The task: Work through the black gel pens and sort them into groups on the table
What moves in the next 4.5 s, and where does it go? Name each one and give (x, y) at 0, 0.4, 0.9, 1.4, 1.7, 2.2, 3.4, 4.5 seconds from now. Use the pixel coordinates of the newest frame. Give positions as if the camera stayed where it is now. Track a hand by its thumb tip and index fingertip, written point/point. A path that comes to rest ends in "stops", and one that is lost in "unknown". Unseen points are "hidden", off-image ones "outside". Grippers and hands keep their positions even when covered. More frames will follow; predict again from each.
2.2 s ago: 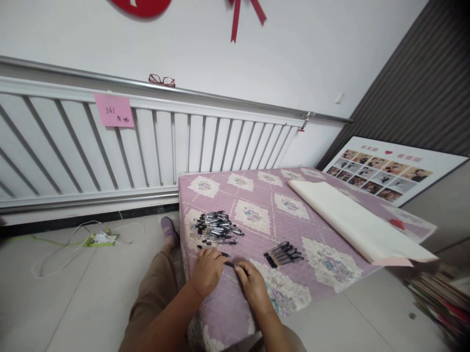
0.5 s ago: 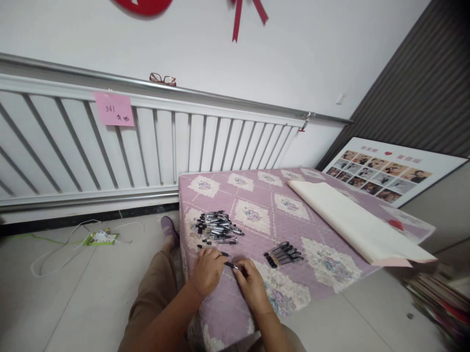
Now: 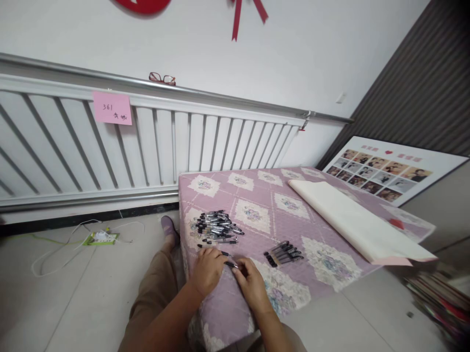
right hand: (236, 267)/(235, 268) (239, 264)/(237, 267) (242, 246)/(237, 243) (237, 238)/(234, 240) (238, 236)/(237, 238) (244, 261)/(242, 260) (238, 268)/(236, 268) (245, 260)/(242, 262)

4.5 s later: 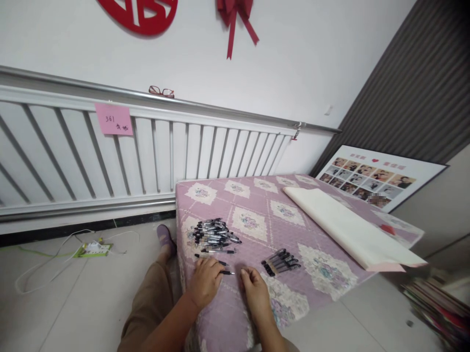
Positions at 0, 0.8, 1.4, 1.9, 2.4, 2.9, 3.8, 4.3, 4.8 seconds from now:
black gel pen: (222, 272) (222, 269) (222, 269) (222, 269) (222, 270) (222, 269) (225, 273) (227, 278) (231, 280)
clear pen cap with black clip: hidden hidden hidden hidden (238, 255) (240, 274) (239, 279) (235, 282) (262, 280)
left hand: (220, 273)/(225, 272) (219, 271)/(224, 271) (219, 268)/(224, 268) (218, 268)/(224, 267) (219, 269)/(225, 269) (218, 269)/(224, 268) (221, 272)/(226, 269) (222, 275)/(228, 276) (225, 285)/(232, 280)
right hand: (242, 269)/(239, 272) (233, 245)/(229, 243) (219, 243)/(216, 244) (211, 246)/(208, 246) (237, 256)/(235, 258) (239, 276)/(238, 270) (240, 281)/(235, 274) (236, 284)/(231, 280) (235, 291)/(229, 286)

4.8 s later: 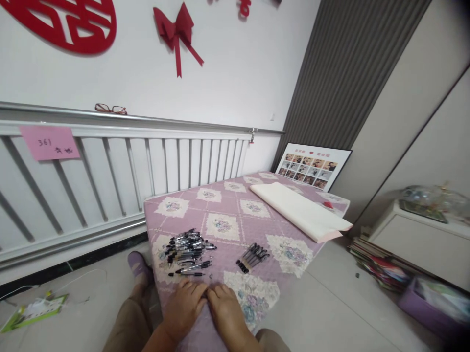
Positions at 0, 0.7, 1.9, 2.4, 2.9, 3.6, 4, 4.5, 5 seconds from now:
black gel pen: (208, 288) (257, 271) hidden hidden hidden hidden hidden (258, 267) (258, 267)
clear pen cap with black clip: (236, 278) (265, 267) hidden hidden hidden hidden hidden hidden hidden
left hand: (202, 295)/(208, 287) (196, 292)/(200, 268) (194, 295)/(202, 271) (194, 294)/(202, 272) (194, 294)/(202, 272) (198, 291)/(203, 270) (198, 291)/(204, 269) (192, 282)/(197, 265) (161, 264)/(166, 262)
right hand: (213, 298)/(206, 295) (271, 271)/(261, 266) (242, 276)/(241, 253) (242, 275)/(243, 253) (249, 282)/(250, 258) (251, 281)/(250, 270) (251, 276)/(252, 266) (211, 277)/(209, 270) (212, 276)/(210, 271)

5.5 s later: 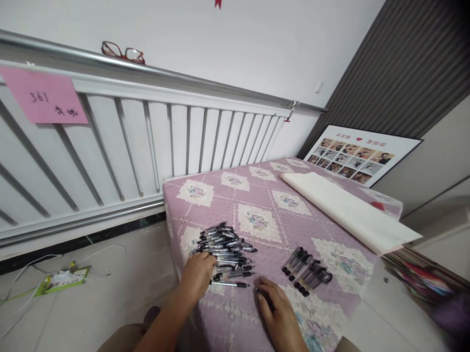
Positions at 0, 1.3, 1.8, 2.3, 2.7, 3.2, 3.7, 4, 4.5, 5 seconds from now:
black gel pen: (229, 285) (236, 291) (235, 292) (236, 291) (238, 293) (239, 295) stops
left hand: (212, 264)/(216, 266) (224, 292)/(229, 292) (229, 293)/(234, 294) (229, 291)/(234, 293) (230, 293)/(235, 296) stops
right hand: (259, 294)/(255, 287) (266, 294)/(263, 290) (266, 297)/(262, 293) (266, 297)/(261, 295) (260, 301)/(257, 300) (260, 303)/(258, 303) stops

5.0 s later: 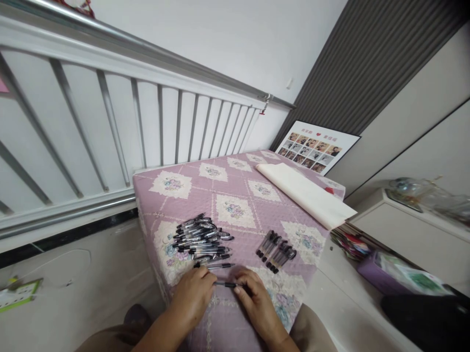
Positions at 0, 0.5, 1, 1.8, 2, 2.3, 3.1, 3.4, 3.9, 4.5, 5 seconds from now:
black gel pen: (219, 284) (219, 282) (219, 284) (218, 279) (218, 279) (217, 279) (216, 272) (215, 272) (218, 274) (220, 277) (233, 275)
clear pen cap with black clip: hidden (228, 238) (228, 238) (227, 239) (236, 250) (247, 269) (249, 275) (248, 274) (235, 275) (233, 278) (249, 276)
left hand: (211, 283)/(215, 285) (211, 284)/(216, 285) (212, 284)/(216, 286) (210, 282)/(216, 281) (211, 282)/(216, 281) (210, 281)/(216, 281) (208, 276)/(214, 275) (207, 276)/(213, 274) (210, 276)/(217, 271) (210, 278)/(219, 276) (209, 270)/(216, 269)
right hand: (236, 285)/(235, 288) (235, 285)/(235, 283) (236, 284)/(235, 291) (232, 243)/(230, 241) (239, 254)/(241, 254) (250, 272)/(254, 277) (255, 275)/(256, 273) (255, 272)/(254, 268) (242, 273)/(242, 269) (235, 276)/(234, 271) (251, 275)/(251, 269)

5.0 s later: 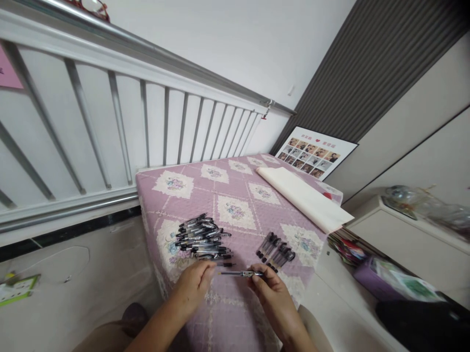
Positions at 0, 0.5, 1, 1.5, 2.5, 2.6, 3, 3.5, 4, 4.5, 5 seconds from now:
black gel pen: (284, 262) (284, 262) (284, 262) (284, 262) (284, 262) (284, 262) (284, 262) (282, 261) (275, 253) (278, 256) (276, 262)
black gel pen: (235, 274) (235, 277) (235, 277) (236, 275) (295, 273) (295, 271) (290, 270) (284, 265) (277, 256) (280, 259) (278, 267)
clear pen cap with black clip: (251, 274) (252, 276) (252, 276) (252, 271) (307, 263) (305, 262) (299, 261) (292, 255) (283, 245) hidden hidden
left hand: (212, 268)/(218, 268) (213, 279)/(216, 280) (212, 279)/(216, 280) (215, 282)/(219, 283) (227, 302)/(234, 295) (227, 302)/(234, 296) (228, 303)/(234, 297) (227, 302)/(233, 299) stops
right hand: (253, 273)/(252, 268) (253, 277)/(251, 272) (253, 272)/(250, 279) (251, 272)/(250, 264) (295, 261)/(300, 257) (293, 259)/(302, 256) (291, 262)/(295, 255) (280, 256)/(286, 247) (274, 248)/(279, 240) (277, 249)/(281, 238) (261, 239)/(257, 231)

